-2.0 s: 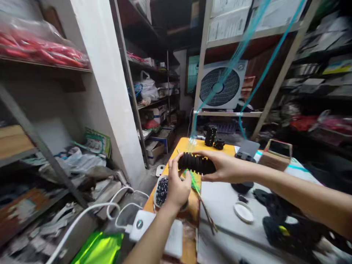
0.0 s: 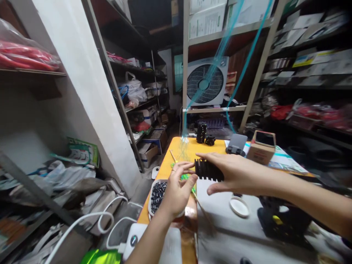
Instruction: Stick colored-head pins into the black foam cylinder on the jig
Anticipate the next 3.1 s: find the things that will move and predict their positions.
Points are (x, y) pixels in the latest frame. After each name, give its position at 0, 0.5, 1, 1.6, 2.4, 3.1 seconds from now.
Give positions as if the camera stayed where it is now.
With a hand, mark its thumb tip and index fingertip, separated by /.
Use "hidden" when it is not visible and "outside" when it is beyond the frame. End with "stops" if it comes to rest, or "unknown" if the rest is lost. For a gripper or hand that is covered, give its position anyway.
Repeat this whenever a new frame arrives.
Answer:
black ribbed foam cylinder: (212, 170) (237, 174) stops
black foam disc: hidden hidden hidden (194, 167) (209, 169) (209, 169)
left hand: (197, 174)/(196, 165) (212, 184)/(215, 167) (180, 180)/(182, 170) (178, 176)/(175, 167) (206, 170)/(200, 165) (185, 175)/(179, 169)

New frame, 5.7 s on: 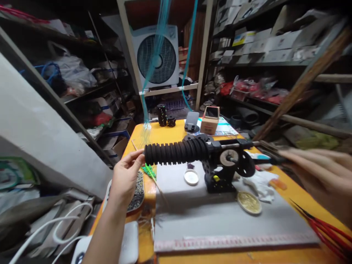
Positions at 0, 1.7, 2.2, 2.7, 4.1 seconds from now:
left hand: (145, 154)/(143, 151) (142, 143)/(144, 139) (154, 138)/(154, 128) (199, 166)/(200, 142) (120, 146)/(125, 140)

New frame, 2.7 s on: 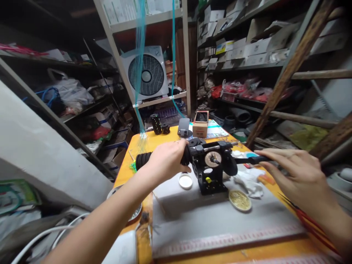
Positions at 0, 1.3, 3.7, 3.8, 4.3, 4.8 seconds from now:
yellow-head pin: hidden hidden hidden (205, 194) (133, 160) (133, 164)
left hand: (187, 170)/(186, 148) (113, 160)/(117, 154) outside/(179, 260) outside/(173, 260) (133, 158)/(137, 157) (135, 167)/(138, 164)
right hand: (262, 162)/(260, 153) (241, 199)/(238, 182) unknown

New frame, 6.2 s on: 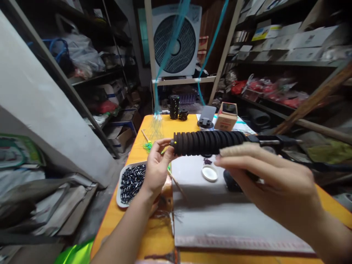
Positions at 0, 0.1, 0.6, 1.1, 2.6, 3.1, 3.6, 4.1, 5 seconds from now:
yellow-head pin: (216, 158) (193, 143) (181, 141) (177, 142) (181, 143) stops
right hand: (228, 166)/(219, 168) (207, 147)/(197, 149) (187, 140)/(183, 141) (188, 147)/(176, 148) (199, 142)/(199, 141) (191, 139)/(191, 145) (204, 148)/(196, 143) (244, 193)/(247, 193) (232, 190)/(225, 191)

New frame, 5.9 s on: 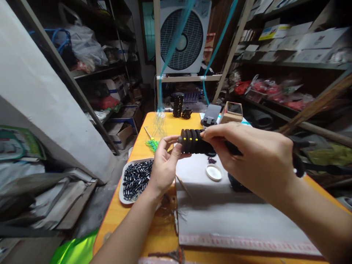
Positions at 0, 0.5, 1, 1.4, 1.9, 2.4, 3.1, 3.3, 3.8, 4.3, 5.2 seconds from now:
white-head pin: hidden hidden hidden hidden hidden hidden hidden hidden (221, 145) (208, 136) (207, 138)
right hand: (213, 135)/(209, 140) (211, 138)/(204, 146) unknown

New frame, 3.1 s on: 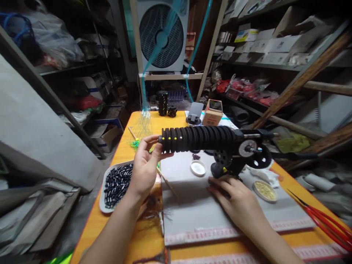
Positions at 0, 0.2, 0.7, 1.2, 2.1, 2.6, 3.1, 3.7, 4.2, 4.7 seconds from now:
white-head pin: hidden hidden (198, 143) (187, 134) stops
yellow-head pin: hidden hidden hidden hidden hidden hidden (232, 160) (191, 133) stops
right hand: (211, 186)/(211, 181) (212, 187)/(212, 184) (206, 147)/(200, 147) (190, 132)/(186, 134) (195, 139)/(189, 137) (258, 193)/(252, 188) (241, 169)/(239, 167) (198, 134)/(200, 139) (199, 138)/(192, 146) (234, 179)/(232, 177)

